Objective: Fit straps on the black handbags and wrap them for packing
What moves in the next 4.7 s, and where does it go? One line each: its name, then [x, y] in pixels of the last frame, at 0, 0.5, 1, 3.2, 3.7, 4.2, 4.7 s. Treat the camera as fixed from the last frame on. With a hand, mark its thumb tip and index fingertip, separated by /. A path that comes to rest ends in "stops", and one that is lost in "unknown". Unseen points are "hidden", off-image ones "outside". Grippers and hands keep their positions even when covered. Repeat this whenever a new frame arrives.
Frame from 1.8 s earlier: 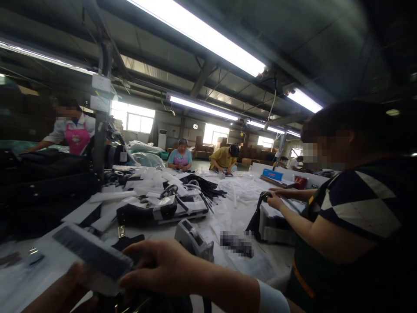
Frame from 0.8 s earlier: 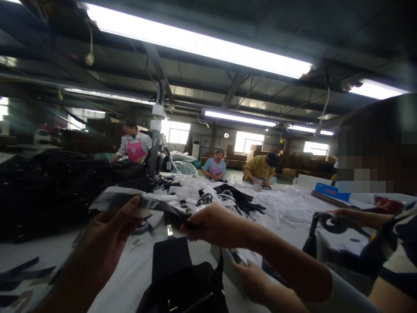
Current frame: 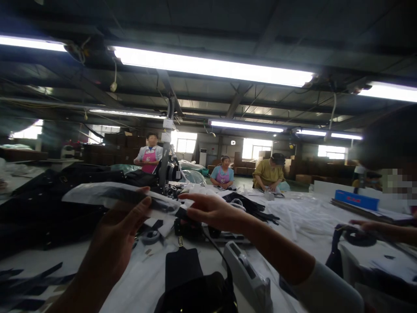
black leather strap: [153, 202] [173, 220] [185, 222] [117, 292] [124, 275] [157, 264] [202, 244]
translucent strap sleeve: [121, 197] [153, 208] [177, 218] [148, 282] outside outside [219, 284]
left hand: [151, 200]/[145, 191] [177, 209]/[171, 201] [194, 223]/[188, 209] [66, 277]/[78, 270] [123, 247]/[137, 246] [158, 237]/[174, 238] [205, 277]/[205, 261]
right hand: [188, 212]/[180, 202] [189, 232]/[182, 207] [197, 231]/[190, 221] [213, 263]/[199, 253] [187, 300]/[154, 263] [175, 292]/[170, 269] [205, 209]/[192, 223]

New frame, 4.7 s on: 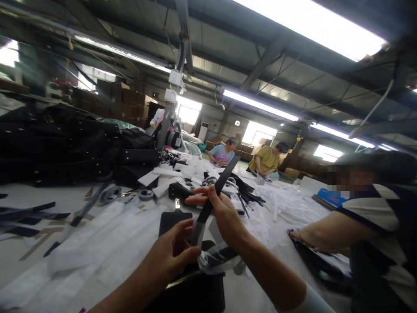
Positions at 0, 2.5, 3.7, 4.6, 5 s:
black handbag: [189, 287] [170, 263] [157, 263] [191, 281] [194, 277]
black leather strap: [203, 216] [182, 221] [159, 242] [200, 222] [203, 230]
translucent strap sleeve: [218, 256] [226, 255] [222, 244] [201, 266] [190, 265]
left hand: [203, 247]/[202, 230] [147, 238]/[157, 227] [113, 226]/[121, 217] [189, 247]/[192, 235] [187, 248]/[190, 238]
right hand: [215, 182]/[195, 193] [175, 218]/[168, 214] [195, 248]/[185, 234] [200, 207]/[193, 209] [207, 223]/[199, 226]

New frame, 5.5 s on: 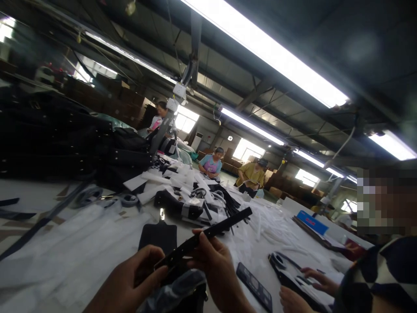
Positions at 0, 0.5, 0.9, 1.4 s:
right hand: [201, 233]/[193, 233] [203, 233]/[198, 235] [206, 233]/[203, 231] [215, 229]/[214, 226]

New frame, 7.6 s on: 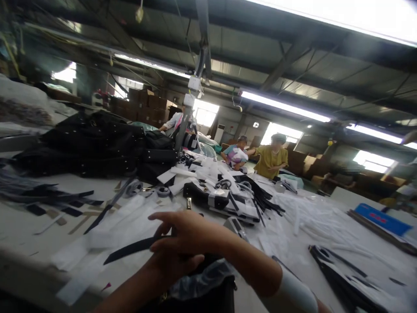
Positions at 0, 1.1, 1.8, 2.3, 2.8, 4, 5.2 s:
black handbag: hidden [187, 273] [185, 273] [179, 271] [166, 278] [154, 290] [164, 269]
black leather strap: [153, 243] [163, 254] [160, 249] [162, 245] [138, 256] [165, 244] [166, 234]
translucent strap sleeve: [202, 280] [198, 265] [186, 269] [188, 261] [191, 254] [204, 246] [199, 243]
right hand: [152, 254]/[147, 220] [180, 229]/[180, 233] [167, 252]/[164, 230] [176, 256]/[177, 234] [168, 243]/[171, 228] [187, 226]/[169, 223] [185, 222]/[165, 217]

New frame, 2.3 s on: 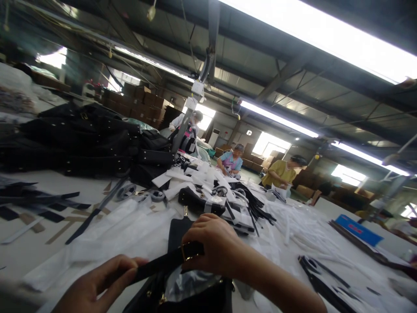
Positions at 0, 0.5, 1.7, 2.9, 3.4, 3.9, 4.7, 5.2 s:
black handbag: [186, 294] [169, 302] outside [169, 292] [189, 277] [193, 283] outside [169, 299]
black leather strap: [166, 263] [136, 276] [167, 260] [171, 250] [169, 256] [174, 251] [174, 255] [181, 252]
translucent strap sleeve: [195, 282] [196, 273] [213, 265] [209, 262] [213, 265] [218, 237] [222, 237] [223, 240]
right hand: [181, 276]/[182, 250] [175, 262]/[176, 243] [193, 241]/[175, 238] [192, 236]/[171, 230] [186, 256]/[180, 235] [201, 229]/[199, 219] [204, 226]/[204, 218] [208, 230]/[206, 223]

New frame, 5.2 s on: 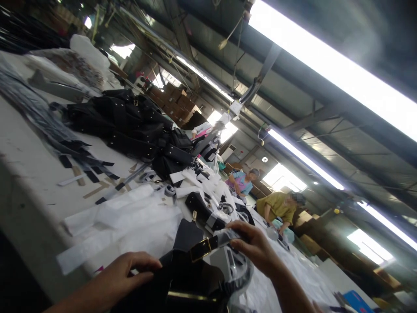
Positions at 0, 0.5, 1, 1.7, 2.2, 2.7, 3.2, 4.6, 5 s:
black handbag: [182, 289] [190, 287] [193, 284] [185, 292] [161, 298] [151, 303] outside outside [150, 307]
black leather strap: [199, 251] [199, 253] [197, 247] [191, 256] [191, 253] [187, 250] [188, 255] [185, 265] [187, 247]
translucent strap sleeve: [241, 256] [244, 257] [242, 252] hidden hidden [238, 246] [240, 245] [232, 252] [237, 236]
left hand: [158, 275]/[162, 274] [174, 277]/[181, 262] [196, 261]/[199, 242] [174, 276]/[184, 257] [157, 268]/[162, 268] [158, 268]/[158, 275] [162, 264]/[161, 276] [161, 269]/[156, 278] [170, 247]/[166, 253]
right hand: [229, 241]/[225, 234] [231, 241]/[225, 234] [230, 236]/[226, 220] [204, 254]/[199, 244] [206, 253]/[199, 242] [174, 288]/[175, 299] [164, 276]/[169, 258] [164, 274]/[170, 276] [181, 282]/[181, 295]

